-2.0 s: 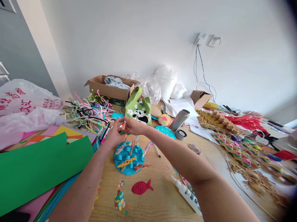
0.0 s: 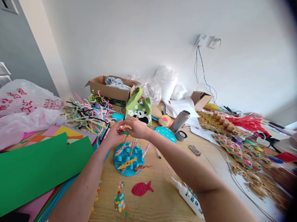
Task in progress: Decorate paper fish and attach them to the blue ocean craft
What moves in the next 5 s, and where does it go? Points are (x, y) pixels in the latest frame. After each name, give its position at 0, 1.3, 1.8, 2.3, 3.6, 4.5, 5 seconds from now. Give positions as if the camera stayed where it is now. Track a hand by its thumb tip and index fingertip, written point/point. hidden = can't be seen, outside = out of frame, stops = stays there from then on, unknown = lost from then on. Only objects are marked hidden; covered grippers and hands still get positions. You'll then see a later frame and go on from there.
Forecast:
red paper fish with striped side: (141, 189) (141, 189) (141, 189) (141, 189) (153, 195) (158, 174) (150, 134)
left hand: (126, 135)/(124, 121) (119, 121)/(121, 122) (119, 120)/(120, 121) (114, 120)/(112, 117) (145, 161)/(149, 141) (154, 160)/(160, 144) (140, 132)/(137, 116)
right hand: (126, 128)/(120, 127) (145, 120)/(143, 118) (180, 139)/(183, 142) (159, 198)/(166, 202) (164, 204)/(161, 207) (163, 178)/(163, 179) (157, 136)/(157, 139)

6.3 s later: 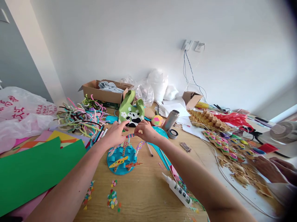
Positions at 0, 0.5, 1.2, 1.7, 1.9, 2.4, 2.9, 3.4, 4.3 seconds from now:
right hand: (135, 134)/(135, 134) (135, 140)/(135, 141) (133, 135)/(134, 136) (133, 137)/(132, 137) (133, 136)/(133, 137) (133, 136)/(133, 135) (133, 135)/(133, 135) (133, 135)/(133, 135) (129, 136)/(131, 135)

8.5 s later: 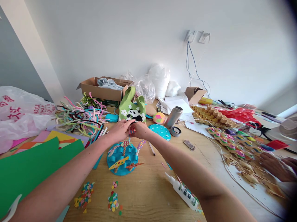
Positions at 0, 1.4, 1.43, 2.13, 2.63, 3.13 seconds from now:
left hand: (127, 131)/(135, 122) (128, 131)/(135, 122) (128, 131)/(135, 122) (128, 132)/(134, 123) (129, 132)/(134, 122) (129, 122)/(129, 114)

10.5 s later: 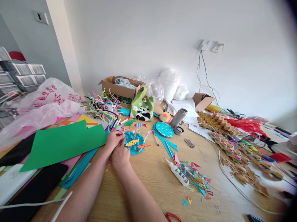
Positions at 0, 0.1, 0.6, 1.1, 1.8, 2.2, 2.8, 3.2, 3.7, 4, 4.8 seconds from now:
red paper fish with striped side: (139, 125) (139, 125) (139, 125) (139, 125) (139, 125) (139, 125) (139, 125) (139, 125) (139, 125) (141, 123) (143, 116)
blue ocean craft with straws: (134, 143) (134, 143) (134, 143) (134, 143) (134, 143) (134, 143) (134, 143) (134, 143) (134, 143) (136, 140) (138, 131)
left hand: (124, 135)/(123, 136) (125, 135)/(123, 136) (124, 134)/(123, 135) (124, 134)/(123, 135) (126, 136)/(123, 136) (123, 138)/(123, 131) (119, 139)/(118, 132) (116, 146)/(116, 139) (118, 148)/(120, 140) (121, 145)/(122, 137) (126, 135)/(127, 129)
right hand: (116, 151)/(119, 138) (117, 150)/(119, 138) (117, 150)/(119, 139) (117, 151)/(119, 139) (120, 166)/(119, 153) (132, 177)/(129, 169) (155, 167)/(154, 167) (151, 158)/(145, 150) (149, 156)/(144, 149) (150, 153)/(146, 147) (149, 142)/(146, 138)

